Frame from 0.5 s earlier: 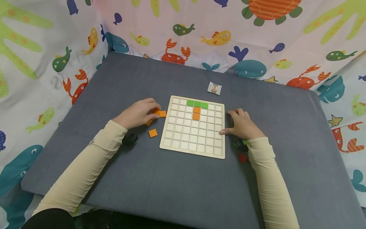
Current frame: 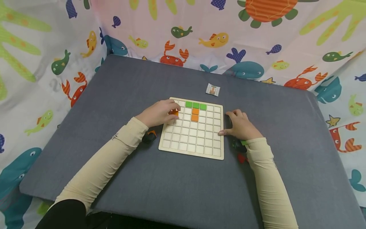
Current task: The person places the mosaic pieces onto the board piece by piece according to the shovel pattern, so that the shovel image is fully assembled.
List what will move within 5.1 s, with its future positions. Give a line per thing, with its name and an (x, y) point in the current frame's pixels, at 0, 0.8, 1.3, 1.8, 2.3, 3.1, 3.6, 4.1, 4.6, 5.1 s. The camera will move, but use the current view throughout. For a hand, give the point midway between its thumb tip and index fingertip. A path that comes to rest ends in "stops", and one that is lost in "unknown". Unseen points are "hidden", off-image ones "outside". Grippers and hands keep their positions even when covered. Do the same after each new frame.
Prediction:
orange square tile: (174, 113) (194, 120) (195, 125) stops
orange square tile: (146, 123) (146, 123) (146, 123) (146, 123) (146, 123) (146, 123) (146, 123) (146, 124) (145, 120) (160, 117)
left hand: (181, 115) (198, 126) (199, 128) (199, 128) (200, 126) (193, 123) (155, 118) (151, 125) (151, 123) (165, 119)

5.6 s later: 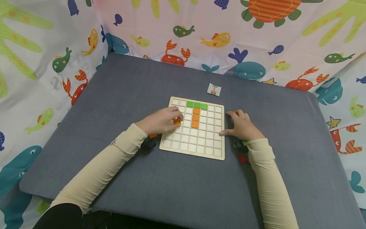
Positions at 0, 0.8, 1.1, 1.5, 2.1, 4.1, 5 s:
orange square tile: (177, 122) (187, 130) stops
orange square tile: (154, 116) (154, 116) (154, 116) (154, 116) (154, 116) (178, 118) (194, 131)
left hand: (181, 124) (190, 132) (191, 133) (191, 131) (166, 119) (180, 122) (195, 134)

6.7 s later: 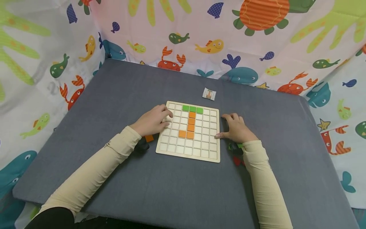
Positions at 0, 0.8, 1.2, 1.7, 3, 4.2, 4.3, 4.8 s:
orange square tile: (159, 119) (159, 119) (159, 118) (166, 115) (199, 137) stops
left hand: (173, 121) (164, 119) (164, 119) (171, 116) (205, 137) (202, 133) (199, 129) (161, 124)

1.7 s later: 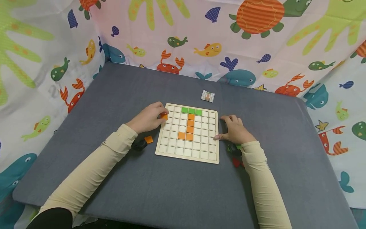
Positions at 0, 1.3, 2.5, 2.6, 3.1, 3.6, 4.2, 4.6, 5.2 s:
orange square tile: (165, 117) (198, 138) stops
orange square tile: (149, 139) (149, 139) (149, 139) (149, 139) (149, 139) (149, 139) (149, 139) (149, 138) (174, 136)
left hand: (170, 118) (203, 139) (201, 134) (197, 130) (160, 126) (154, 139) (154, 140) (155, 139) (178, 137)

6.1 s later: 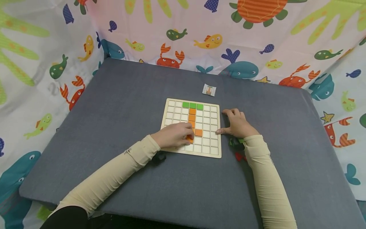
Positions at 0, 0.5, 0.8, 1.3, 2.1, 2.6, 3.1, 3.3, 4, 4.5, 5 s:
green square tile: hidden hidden hidden hidden (251, 142) (251, 142) (250, 141) (252, 141) (212, 134) (186, 139) (183, 138)
left hand: (193, 142) (194, 141) (191, 128) (177, 115) (174, 118) stops
right hand: (220, 121) (220, 121) (220, 121) (220, 122) (240, 130) (251, 145) (252, 143) (254, 143) (215, 136) (189, 139) (186, 140)

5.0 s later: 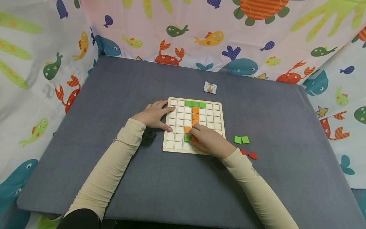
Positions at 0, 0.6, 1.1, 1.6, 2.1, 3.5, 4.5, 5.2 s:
green square tile: (245, 140) (245, 140) (245, 140) (245, 140) (246, 139) (240, 131) (205, 140) (203, 139)
right hand: (191, 140) (190, 139) (192, 139) (232, 135) (244, 140) (241, 131) (207, 141) (205, 141)

